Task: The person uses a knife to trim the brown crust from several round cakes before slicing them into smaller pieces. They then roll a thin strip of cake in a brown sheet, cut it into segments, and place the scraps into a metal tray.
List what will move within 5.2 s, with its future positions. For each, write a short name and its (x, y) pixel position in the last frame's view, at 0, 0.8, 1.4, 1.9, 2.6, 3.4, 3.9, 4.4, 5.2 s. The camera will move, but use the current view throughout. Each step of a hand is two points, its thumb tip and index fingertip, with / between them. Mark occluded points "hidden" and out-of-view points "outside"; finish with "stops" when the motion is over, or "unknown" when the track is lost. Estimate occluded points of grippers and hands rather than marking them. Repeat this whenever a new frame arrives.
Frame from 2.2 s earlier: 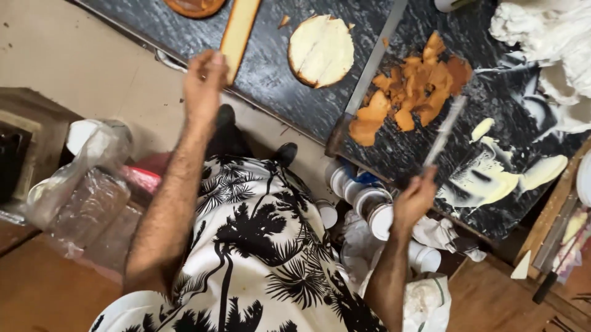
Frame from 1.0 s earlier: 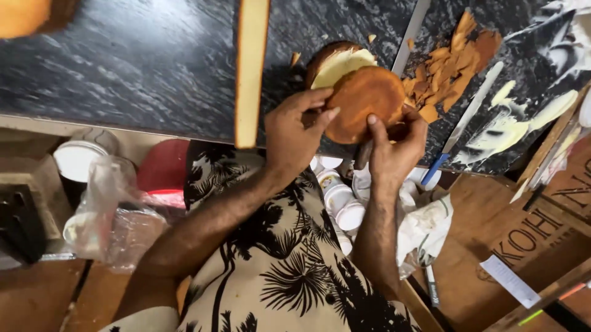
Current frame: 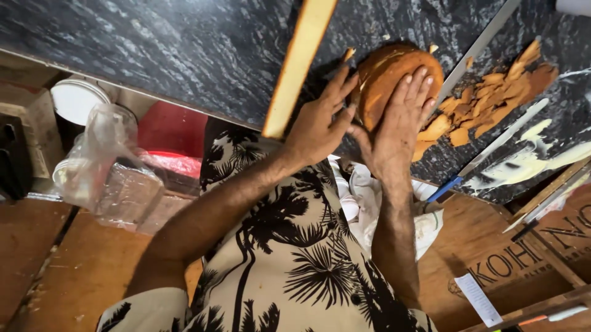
round brown-topped cake layer: (399, 89) (383, 96) (359, 67) (357, 67) (350, 66) (344, 74) (346, 66) (341, 69) (339, 52)
long serrated knife with dark handle: (464, 65) (464, 65) (419, 134) (400, 160) (404, 152) (399, 162) (393, 157) (402, 167) (343, 124)
left hand: (349, 111)/(341, 66) (360, 141)/(387, 83) (367, 121)/(398, 82) (374, 127)/(412, 87) (347, 140)/(399, 92) (407, 89)/(396, 56) (380, 133)/(410, 103) (370, 123)/(384, 80) unknown
right hand: (344, 126)/(411, 81) (404, 147)/(418, 139) (370, 156)/(403, 140) (359, 175)/(374, 163) (355, 177)/(373, 163) (351, 177)/(363, 172) (347, 176)/(355, 173) (356, 184)/(367, 172) (319, 169)/(337, 148)

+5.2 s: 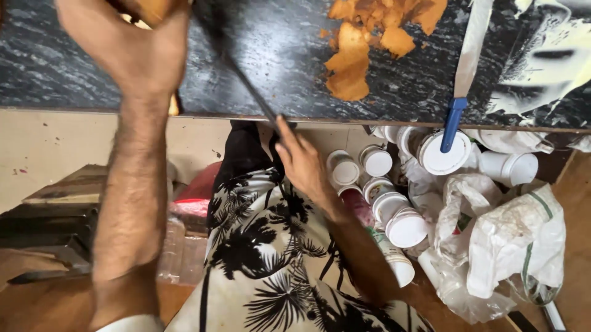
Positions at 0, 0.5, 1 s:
long serrated knife with dark handle: (248, 85) (312, 78) (262, 70)
right hand: (281, 145)/(288, 116) (313, 113)/(304, 126) (266, 100)/(261, 117)

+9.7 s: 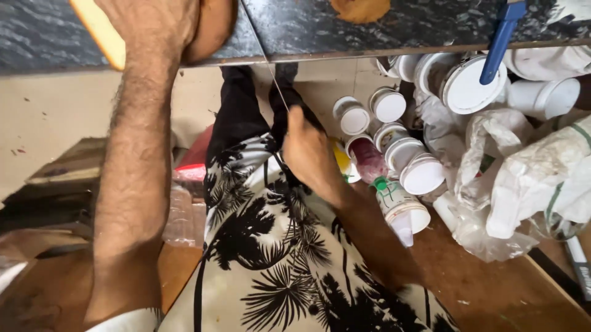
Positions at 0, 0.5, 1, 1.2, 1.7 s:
round brown-topped cake layer: hidden hidden (204, 28) (200, 11) outside
long serrated knife with dark handle: (271, 66) (276, 73) (286, 34) (310, 18) (319, 10)
small round cake stack with dark crust: hidden hidden (174, 3) outside outside
right hand: (290, 129)/(297, 112) (295, 136)/(301, 120) (293, 95)/(302, 69) (317, 72)/(322, 60) (322, 75)/(323, 67)

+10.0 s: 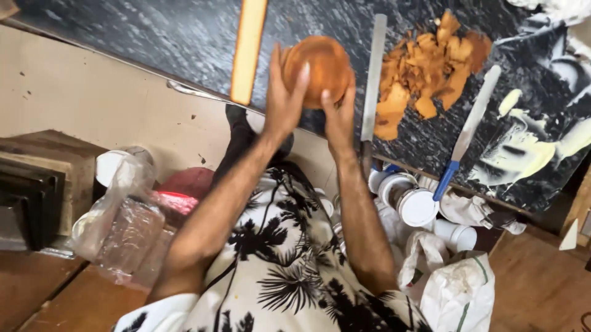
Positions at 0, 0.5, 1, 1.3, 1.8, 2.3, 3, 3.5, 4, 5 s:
round brown-topped cake layer: (317, 71) (335, 69) (337, 69) (332, 67) (332, 74) (270, 91) outside (23, 24) stops
round cake base spread with cream: hidden hidden hidden hidden hidden (258, 96) (154, 64) (74, 40) stops
long thin cake strip: (248, 41) (248, 41) (248, 41) (248, 41) (248, 41) (248, 41) (248, 41) (281, 64) (332, 86) (394, 147)
brown baking sheet: (6, 7) (6, 7) (6, 7) (6, 7) (6, 7) (6, 7) outside outside (279, 42) (291, 74)
left hand: (302, 78)/(274, 56) (315, 59)/(300, 36) (334, 120)/(354, 78) (331, 99)/(352, 75) (236, 81)/(207, 49) outside outside outside (269, 115)/(283, 89) (263, 98)/(249, 107)
right hand: (329, 95)/(341, 74) (373, 90)/(376, 82) (388, 96)/(391, 86) (359, 96)/(362, 85) (336, 78)/(344, 76) (282, 102)/(290, 83) (41, 22)/(66, 0) (283, 87)/(309, 72) (325, 97)/(361, 78) (405, 147)/(396, 131)

